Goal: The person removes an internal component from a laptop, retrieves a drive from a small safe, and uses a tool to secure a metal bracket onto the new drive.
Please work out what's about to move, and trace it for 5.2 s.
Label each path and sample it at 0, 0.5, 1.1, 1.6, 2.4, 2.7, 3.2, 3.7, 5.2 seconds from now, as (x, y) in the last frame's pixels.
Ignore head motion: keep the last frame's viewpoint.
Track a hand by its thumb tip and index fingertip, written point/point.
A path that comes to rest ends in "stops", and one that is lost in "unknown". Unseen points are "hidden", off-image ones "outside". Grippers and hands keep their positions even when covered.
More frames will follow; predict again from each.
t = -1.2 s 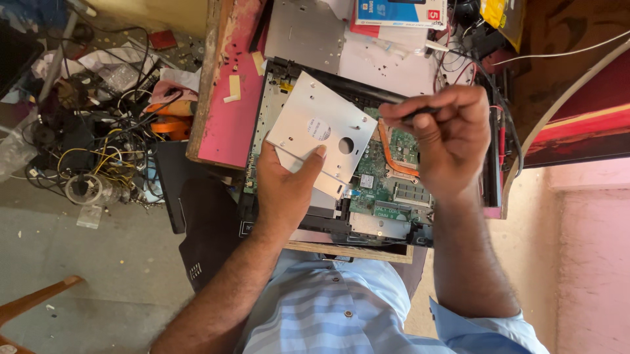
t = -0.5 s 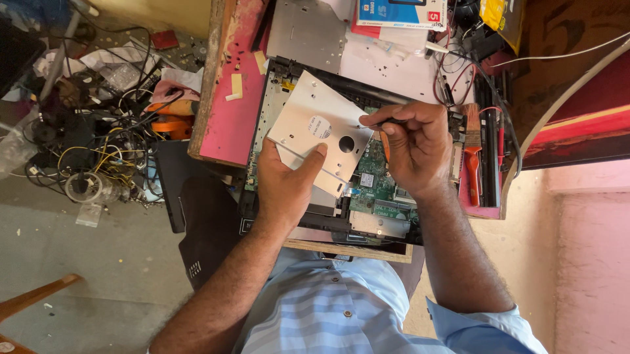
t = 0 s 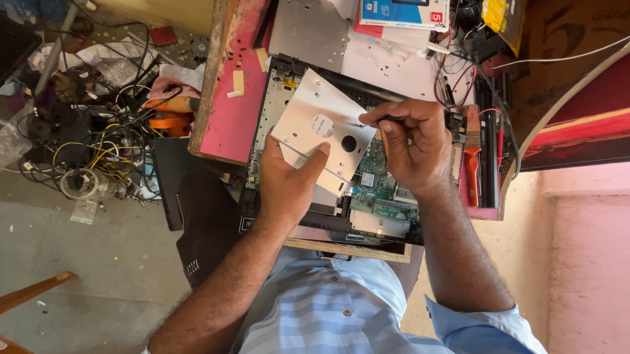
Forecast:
small black screwdriver: (388, 119) (383, 115) (380, 117) (379, 118) (400, 115) (394, 116) (391, 116) (384, 118) (447, 106)
left hand: (324, 148)/(309, 127) (325, 149)/(309, 128) (323, 149)/(309, 127) (320, 149)/(305, 126) (329, 137)/(312, 108) (327, 139)/(310, 111) (325, 139)/(308, 112) (323, 141)/(307, 116) (324, 147)/(311, 126)
right hand: (388, 116)/(399, 109) (375, 114)/(387, 104) (381, 116)/(392, 116) (380, 119)/(398, 122) (393, 112)/(410, 107) (386, 111)/(405, 111) (381, 113)/(402, 108) (383, 113)/(405, 113) (457, 103)/(483, 105)

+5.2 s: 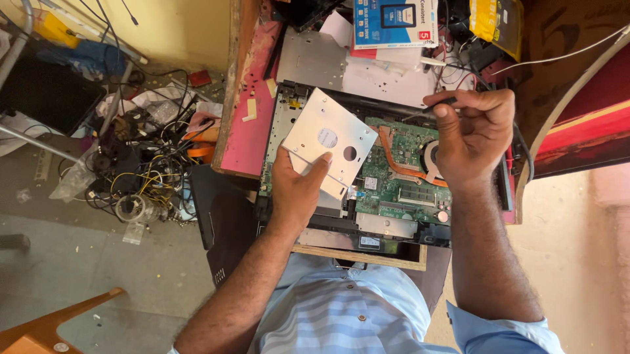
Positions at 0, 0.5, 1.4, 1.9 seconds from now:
small black screwdriver: (431, 107) (456, 94) hidden hidden
right hand: (440, 103)/(464, 102) (463, 84)/(471, 70) (402, 71)/(404, 69) (343, 131)/(340, 124)

